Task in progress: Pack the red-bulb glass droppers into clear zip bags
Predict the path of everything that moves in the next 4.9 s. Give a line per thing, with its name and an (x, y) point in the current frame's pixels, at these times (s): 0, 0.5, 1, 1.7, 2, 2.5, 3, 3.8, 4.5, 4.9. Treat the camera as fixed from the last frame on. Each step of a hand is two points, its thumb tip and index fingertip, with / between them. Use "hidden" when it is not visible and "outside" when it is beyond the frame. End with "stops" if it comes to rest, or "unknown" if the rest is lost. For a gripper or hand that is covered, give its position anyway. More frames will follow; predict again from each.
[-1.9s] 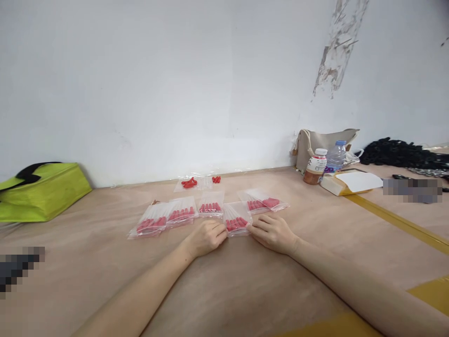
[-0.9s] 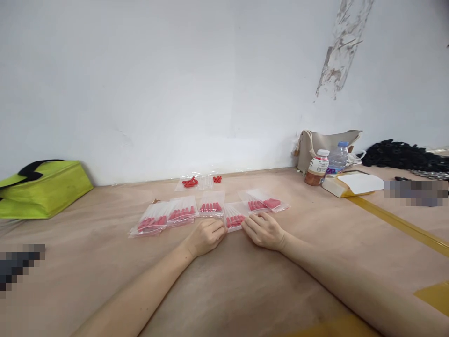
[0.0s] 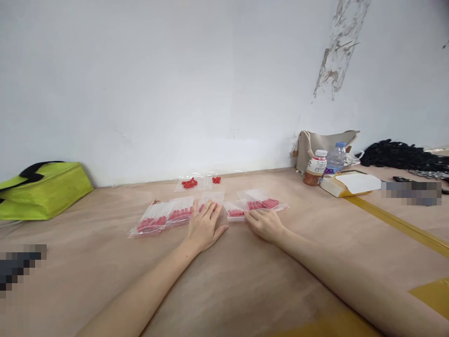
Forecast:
clear zip bag of red-bulb droppers: (236, 211) (224, 197) (231, 198) stops
clear zip bag of red-bulb droppers: (269, 200) (269, 200) (268, 200) (271, 195) (240, 205) (232, 212) stops
left hand: (228, 225)/(224, 207) (225, 223)/(219, 207) (224, 223)/(227, 210) (227, 220)/(228, 211) (216, 225)/(220, 216) (224, 223)/(228, 223) (222, 225)/(226, 226) (222, 225)/(227, 224) (221, 223)/(225, 224) (218, 221)/(222, 222)
right hand: (249, 216)/(246, 214) (234, 202)/(231, 200) (271, 214)/(264, 200) (276, 195)/(274, 197) (247, 211)/(242, 204) (246, 222)/(241, 221) (249, 220)/(247, 220) (231, 224)/(231, 224) (246, 217)/(244, 220) (248, 215)/(248, 217)

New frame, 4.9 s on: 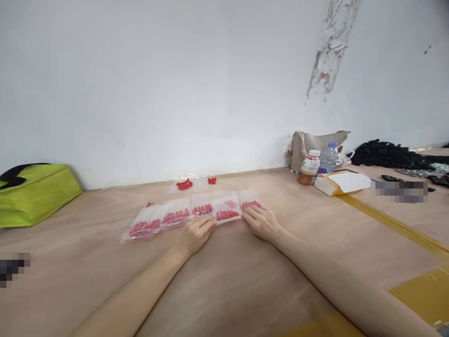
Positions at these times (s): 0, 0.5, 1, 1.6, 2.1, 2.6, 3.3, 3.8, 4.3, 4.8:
clear zip bag of red-bulb droppers: (227, 212) (219, 199) (215, 204) stops
clear zip bag of red-bulb droppers: (250, 200) (250, 200) (250, 203) (256, 199) (240, 209) (244, 226) (236, 241) (238, 243) (242, 240) (246, 238)
left hand: (214, 224)/(218, 225) (209, 220)/(208, 211) (213, 222)/(216, 207) (211, 223)/(212, 210) (230, 218)/(235, 213) (233, 235)/(233, 239) (227, 251)/(225, 255) (229, 253)/(226, 254) (235, 261)/(235, 249) (233, 255)/(240, 247)
right hand: (244, 217)/(244, 219) (229, 202)/(228, 205) (257, 214)/(250, 202) (263, 196)/(261, 199) (253, 219)/(243, 211) (261, 236)/(253, 240) (241, 246)/(235, 239) (232, 252)/(231, 240) (244, 250)/(230, 234) (262, 245)/(256, 244)

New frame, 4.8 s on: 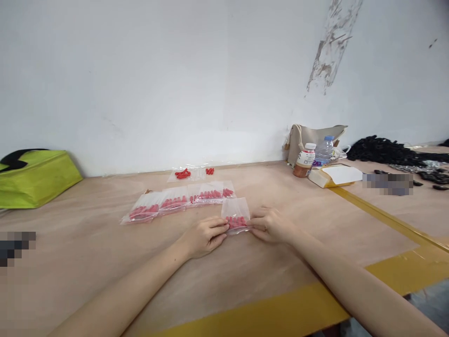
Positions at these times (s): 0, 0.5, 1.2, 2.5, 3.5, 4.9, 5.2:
clear zip bag of red-bulb droppers: (236, 216) (234, 214) (232, 215) (235, 217) (219, 197) hidden hidden
left hand: (226, 236)/(233, 229) (221, 228)/(227, 227) (219, 228)/(223, 228) (225, 234)/(228, 232) (223, 205)/(216, 190) (177, 212)/(177, 201) (178, 208)/(182, 206)
right hand: (253, 228)/(248, 228) (251, 224)/(244, 223) (247, 225)/(251, 227) (246, 225)/(237, 218) (225, 204)/(221, 191) (228, 205)/(223, 202) (230, 204)/(227, 202)

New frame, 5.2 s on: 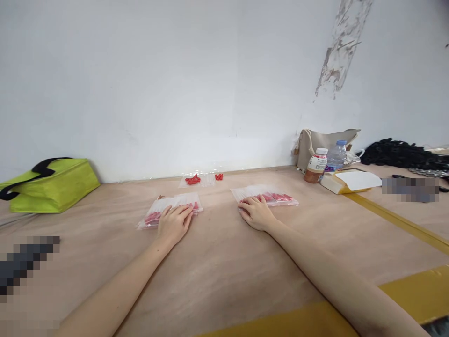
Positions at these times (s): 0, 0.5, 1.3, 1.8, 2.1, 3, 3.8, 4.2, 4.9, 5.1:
clear zip bag of red-bulb droppers: (188, 203) (213, 207) (224, 206) stops
left hand: (192, 213)/(194, 211) (218, 212)/(222, 214) (217, 220)/(218, 213) (215, 220)/(216, 223) (214, 218)/(213, 221) (227, 216)/(230, 215) (226, 218)/(228, 218) (224, 217)/(226, 218) (210, 219)/(213, 219) (207, 220)/(211, 220)
right hand: (242, 210)/(239, 208) (239, 213)/(236, 209) (240, 213)/(239, 217) (241, 210)/(239, 215) (241, 211)/(238, 216) (234, 214)/(238, 218) (233, 216)/(233, 217) (235, 215)/(234, 218) (242, 212)/(238, 215) (242, 211)/(239, 214)

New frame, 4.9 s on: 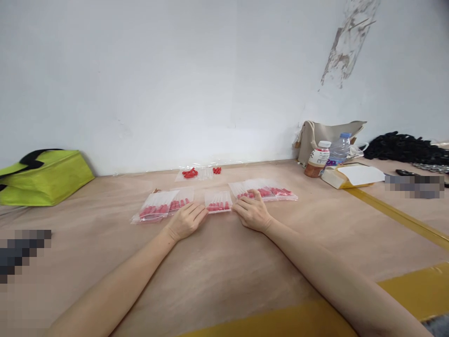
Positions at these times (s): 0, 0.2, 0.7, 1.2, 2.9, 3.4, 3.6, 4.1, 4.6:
clear zip bag of red-bulb droppers: (218, 202) (217, 202) (222, 211) (259, 190) stops
clear zip bag of red-bulb droppers: (154, 206) (154, 206) (154, 206) hidden hidden (214, 206) stops
left hand: (205, 214)/(208, 213) (202, 215)/(206, 215) (210, 225)/(210, 219) unknown
right hand: (238, 207)/(234, 210) (239, 206)/(235, 209) (235, 209)/(227, 208) (273, 189)/(264, 182) (227, 213)/(224, 212) (232, 211)/(233, 214) (231, 213)/(228, 213) (233, 208)/(233, 212) (234, 208)/(233, 211)

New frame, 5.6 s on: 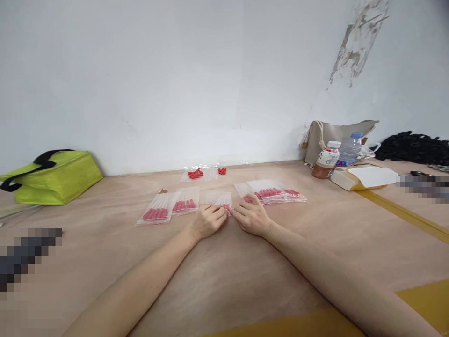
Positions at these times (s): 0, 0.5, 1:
left hand: (226, 214)/(226, 216) (209, 216)/(214, 217) (210, 220)/(203, 225)

